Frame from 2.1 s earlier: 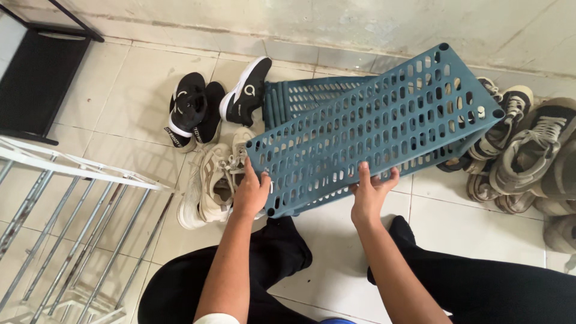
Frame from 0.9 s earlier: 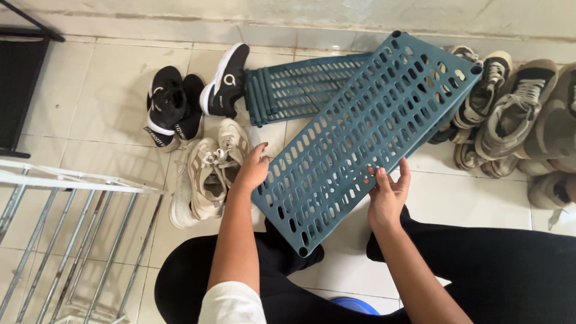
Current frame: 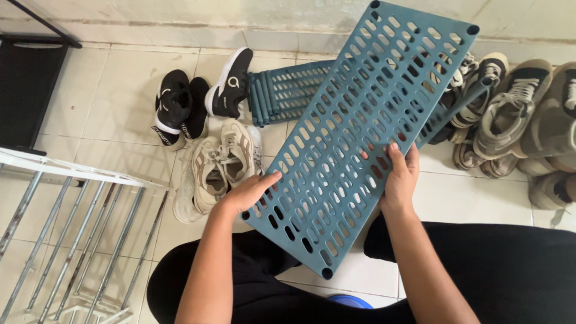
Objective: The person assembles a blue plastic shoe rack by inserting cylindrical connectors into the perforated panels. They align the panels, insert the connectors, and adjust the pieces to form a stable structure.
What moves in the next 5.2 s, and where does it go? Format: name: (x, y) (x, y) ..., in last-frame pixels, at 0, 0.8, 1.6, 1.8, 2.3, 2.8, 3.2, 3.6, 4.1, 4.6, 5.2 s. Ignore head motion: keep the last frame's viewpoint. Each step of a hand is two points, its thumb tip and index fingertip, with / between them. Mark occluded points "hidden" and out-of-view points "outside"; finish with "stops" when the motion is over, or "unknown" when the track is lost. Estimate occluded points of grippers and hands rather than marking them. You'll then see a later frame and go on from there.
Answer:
blue perforated shelf panel: (360, 137) (327, 165) (330, 129) (336, 120) (324, 136) (331, 131) (342, 117) (345, 111) (342, 111) (346, 114) (340, 111)
blue perforated panel with corner posts: (364, 153) (359, 152) (349, 121) (345, 119) (334, 130) (334, 130) (341, 133) (342, 132) (340, 132) (345, 132) (340, 127)
left hand: (278, 175)/(272, 197) (273, 197)/(271, 206) (280, 199)/(281, 199) (297, 191)/(298, 192) (291, 178)/(301, 190) (320, 215)/(285, 170) (305, 206)/(293, 187) (302, 200)/(291, 186) (298, 198)/(288, 189) (298, 165)/(287, 168) (297, 164)/(292, 175)
right hand: (393, 146)/(397, 134) (382, 182)/(377, 189) (364, 144)/(372, 130) (367, 131)/(373, 123) (361, 152)/(360, 157) (373, 153)/(375, 163) (380, 150)/(372, 159) (379, 149)/(375, 156) (376, 151)/(376, 158) (374, 155)/(377, 162) (365, 161)/(374, 158)

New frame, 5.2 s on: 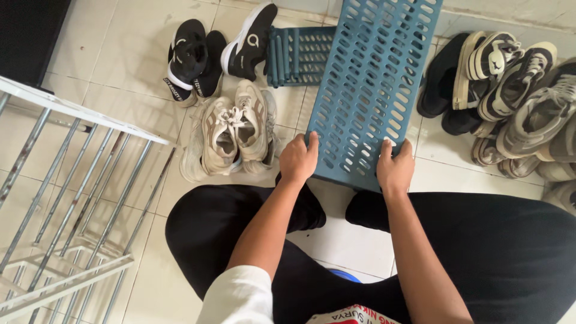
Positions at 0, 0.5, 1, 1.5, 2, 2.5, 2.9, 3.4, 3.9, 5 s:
blue perforated shelf panel: (373, 83) (371, 82) (373, 76) (378, 67) (379, 70) (402, 79) (426, 81) (427, 84) (430, 84) (426, 80)
blue perforated panel with corner posts: (366, 101) (364, 100) (366, 97) (369, 96) (369, 100) (385, 104) (385, 108) (389, 114) (393, 110) (396, 104)
left hand: (314, 134)/(306, 144) (314, 135)/(310, 145) (316, 133)/(309, 143) (315, 132)/(308, 145) (317, 132)/(309, 145) (370, 175)/(346, 176) (396, 190)/(377, 173) (403, 187)/(374, 177) (397, 129)/(381, 118) (347, 53)/(335, 42)
right hand: (388, 141)/(397, 139) (387, 141)/(399, 138) (388, 150)/(393, 152) (386, 157)/(383, 173) (384, 158)/(385, 174) (446, 156)/(445, 163) (465, 160)/(468, 167) (456, 178)/(451, 169) (461, 176)/(463, 167) (464, 110)/(494, 99)

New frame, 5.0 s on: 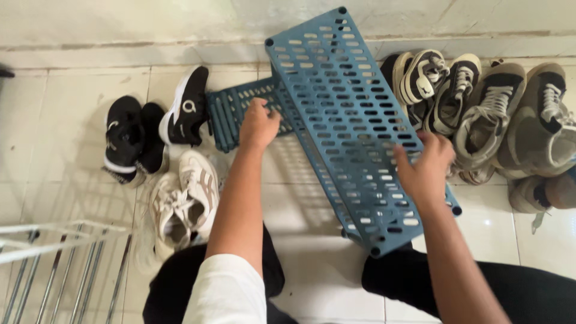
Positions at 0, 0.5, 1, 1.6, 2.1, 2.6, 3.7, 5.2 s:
blue perforated shelf panel: (356, 126) (352, 134) (355, 139) (359, 134) (357, 183) (346, 178) (352, 178) (380, 187)
blue perforated panel with corner posts: (337, 148) (335, 150) (335, 156) (331, 152) (331, 200) (328, 202) (333, 201) (351, 201)
left hand: (277, 111)/(264, 101) (275, 78)/(269, 49) (283, 69)/(279, 57) (260, 68)/(262, 51) (241, 135)/(232, 116) (222, 156)/(214, 146) (220, 156)/(210, 140) (257, 181)/(251, 167)
right hand: (398, 150)/(422, 135) (372, 96)/(388, 84) (377, 90)/(390, 87) (388, 93)/(400, 86) (354, 159)/(387, 126) (332, 238)/(346, 196) (362, 213)/(377, 195) (396, 188)/(401, 195)

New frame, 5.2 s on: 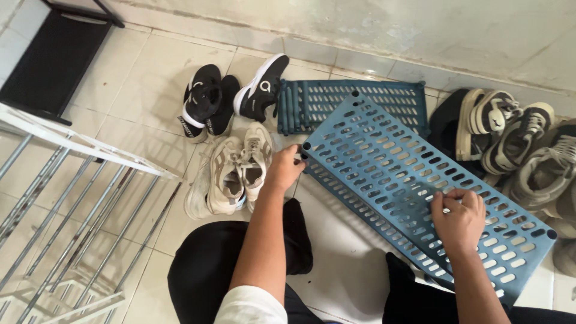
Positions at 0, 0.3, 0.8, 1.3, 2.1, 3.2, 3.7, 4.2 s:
blue perforated shelf panel: (423, 189) (424, 193) (427, 190) (426, 184) (424, 174) (430, 200) (421, 195) (419, 195)
blue perforated panel with corner posts: (392, 198) (390, 199) (385, 194) (384, 191) (383, 178) (394, 196) (386, 192) (384, 190)
left hand: (306, 162)/(302, 149) (308, 159)/(303, 151) (309, 163)/(304, 152) (310, 163)/(304, 153) (309, 145)/(304, 145) (320, 167)/(302, 177) (338, 126)/(348, 104) (343, 125)/(347, 108)
right hand: (437, 195)/(441, 202) (404, 182)/(411, 184) (313, 174)/(300, 142) (314, 167)/(304, 141) (322, 163)/(306, 131) (337, 114)/(346, 115) (345, 108)/(351, 114) (344, 111)/(354, 112)

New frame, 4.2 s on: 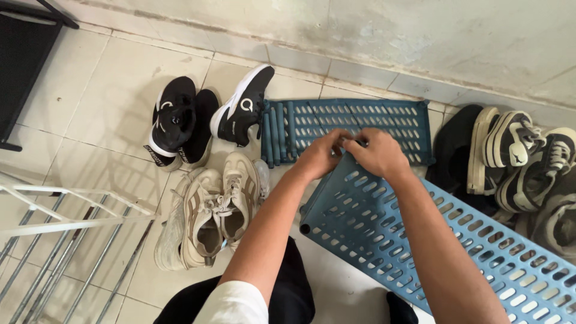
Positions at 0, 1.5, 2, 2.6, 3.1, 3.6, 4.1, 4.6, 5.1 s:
blue perforated shelf panel: (436, 252) (440, 245) (439, 240) (437, 238) (434, 234) (421, 228) (438, 236) (440, 244) (429, 234)
blue perforated panel with corner posts: (394, 241) (397, 237) (396, 234) (392, 232) (389, 229) (377, 223) (389, 234) (394, 246) (389, 241)
left hand: (345, 157)/(350, 136) (343, 144)/(344, 144) (344, 142)/(347, 141) (345, 153)/(348, 143) (352, 159)/(345, 142) (345, 158)/(336, 149) (338, 157)/(331, 163) (289, 189)/(295, 195) (291, 190)/(295, 200)
right hand: (347, 143)/(357, 140) (356, 131)/(362, 142) (356, 134)/(363, 141) (356, 136)/(356, 141) (351, 135)/(351, 137) (339, 126)/(346, 134) (332, 122)/(344, 112) (307, 200)/(315, 194) (303, 198)/(310, 191)

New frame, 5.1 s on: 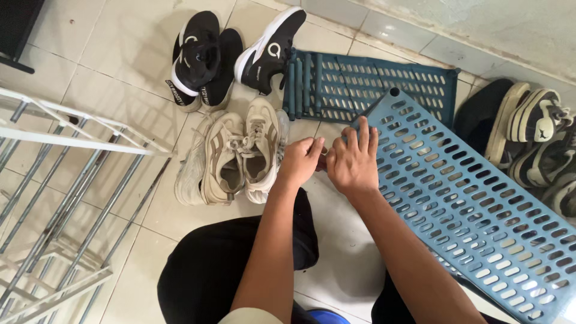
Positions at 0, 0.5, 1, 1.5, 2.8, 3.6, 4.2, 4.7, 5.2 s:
blue perforated shelf panel: (455, 193) (457, 194) (435, 205) (398, 188) (381, 194) (383, 205) (424, 199) (438, 208) (438, 208)
blue perforated panel with corner posts: (412, 198) (412, 192) (403, 207) (381, 192) (366, 196) (367, 200) (396, 194) (396, 200) (396, 200)
left hand: (322, 140)/(323, 152) (344, 149)/(331, 149) (351, 154)/(326, 153) (345, 148)/(322, 151) (426, 153)/(415, 116) (438, 162)/(426, 143) (430, 154)/(424, 121) (282, 86)/(286, 76) (312, 128)/(311, 99)
right hand: (333, 150)/(339, 144) (373, 148)/(371, 130) (535, 301)/(563, 309) (539, 289)/(523, 296) (556, 232)/(544, 239) (554, 228)/(539, 236) outside (428, 132)/(442, 117) (324, 106)/(329, 96)

